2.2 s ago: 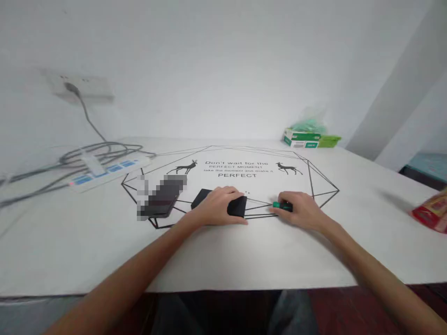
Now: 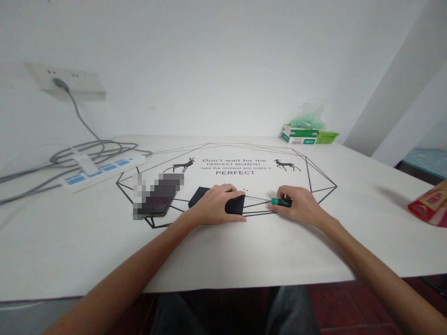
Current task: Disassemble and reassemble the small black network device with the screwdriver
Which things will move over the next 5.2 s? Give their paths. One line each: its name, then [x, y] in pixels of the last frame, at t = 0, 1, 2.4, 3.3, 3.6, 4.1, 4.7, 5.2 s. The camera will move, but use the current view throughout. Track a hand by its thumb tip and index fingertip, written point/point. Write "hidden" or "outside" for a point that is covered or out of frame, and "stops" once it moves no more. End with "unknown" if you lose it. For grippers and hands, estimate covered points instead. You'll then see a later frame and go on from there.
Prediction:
right hand: [270, 204]/[281, 204] [273, 200]/[282, 199] [269, 214]/[291, 217] [272, 214]/[285, 216] [270, 219]/[280, 211] [272, 218]/[284, 211] [272, 216]/[284, 213] [272, 210]/[278, 214]

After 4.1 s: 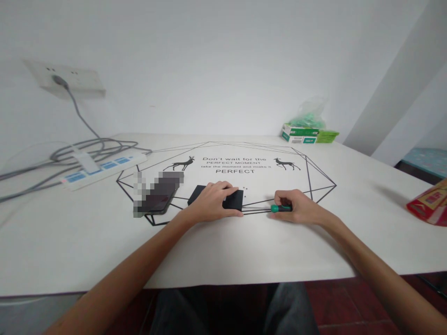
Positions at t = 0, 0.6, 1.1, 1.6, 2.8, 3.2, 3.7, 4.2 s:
left hand: [243, 216]/[239, 191] [243, 216]/[239, 191] [243, 217]/[239, 192] [243, 217]/[239, 191] [243, 210]/[246, 209] stops
right hand: [271, 216]/[283, 210] [271, 214]/[283, 211] [272, 208]/[277, 213] [270, 211]/[278, 211] [270, 215]/[281, 209] [269, 210]/[280, 209] [270, 206]/[277, 208] [270, 214]/[280, 205]

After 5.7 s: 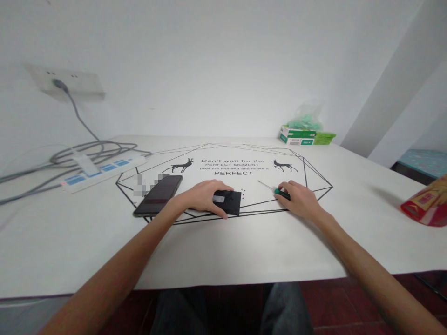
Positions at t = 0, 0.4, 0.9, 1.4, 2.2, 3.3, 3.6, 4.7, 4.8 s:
green and black screwdriver: [281, 194] [282, 196] [282, 200] [282, 200] [282, 200] [253, 152] [240, 166] [237, 167] [236, 168]
network device body with green circuit board: [220, 202] [213, 172] [219, 181] [213, 179] [214, 215] [220, 215] stops
black device cover: hidden [216, 169] [222, 180] [228, 172] [224, 176] [221, 175] stops
left hand: [226, 219]/[233, 193] [203, 149]/[223, 157] [208, 162]/[224, 161] [204, 159]/[218, 156] [230, 203]/[229, 208] [228, 191]/[230, 194] [239, 195]/[243, 196] [238, 196]/[238, 198] [239, 196]/[238, 198]
right hand: [277, 194]/[279, 192] [259, 172]/[266, 181] [229, 174]/[242, 191] [232, 175]/[247, 188] [228, 170]/[237, 180] [255, 137]/[259, 150] [236, 161]/[246, 167] [232, 166]/[243, 171] [232, 166]/[241, 172]

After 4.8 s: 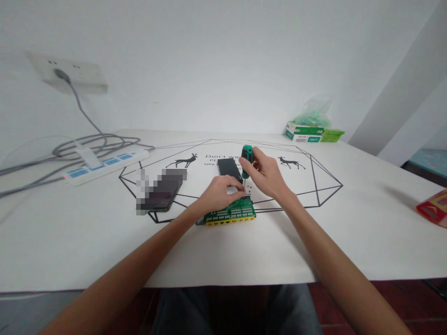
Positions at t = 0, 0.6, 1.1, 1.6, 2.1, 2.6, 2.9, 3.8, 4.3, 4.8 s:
right hand: [241, 160]/[249, 167] [233, 169]/[239, 171] [234, 167]/[240, 169] [234, 168]/[239, 169] [235, 167]/[239, 169] [234, 168]/[238, 167] [236, 167]/[238, 167] [234, 168]/[238, 171] stops

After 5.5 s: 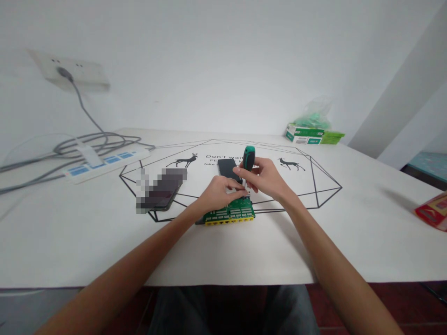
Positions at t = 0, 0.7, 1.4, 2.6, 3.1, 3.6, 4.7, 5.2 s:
green and black screwdriver: [249, 162] [247, 161] [257, 157] [264, 154] [248, 163] [241, 169] stops
left hand: [247, 192]/[248, 195] [246, 194]/[248, 196] [242, 196]/[246, 196] [235, 188]/[240, 187] [227, 205]/[226, 202] unknown
right hand: [233, 169]/[240, 174] [234, 169]/[243, 176] [241, 159]/[247, 166] [249, 153]/[253, 160] [230, 169]/[240, 173] [221, 179]/[238, 182] [225, 187]/[234, 186] [225, 179]/[230, 177]

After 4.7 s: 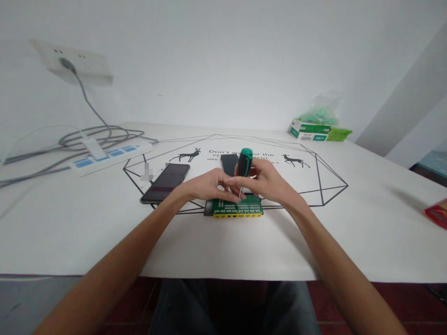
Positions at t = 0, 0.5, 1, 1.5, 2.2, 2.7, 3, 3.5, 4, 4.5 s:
left hand: [239, 202]/[241, 202] [239, 201]/[242, 202] [240, 202]/[241, 201] [241, 207]/[244, 198] [241, 213]/[247, 188] [249, 194]/[247, 195] [247, 193]/[249, 195] [248, 193]/[246, 191] stops
right hand: [229, 182]/[238, 181] [230, 173]/[235, 172] [236, 168]/[236, 160] [240, 165]/[240, 160] [248, 160]/[244, 151] [241, 161]/[240, 152] [238, 165]/[242, 152] [237, 165]/[247, 153] [234, 167]/[243, 162] [233, 169]/[240, 161]

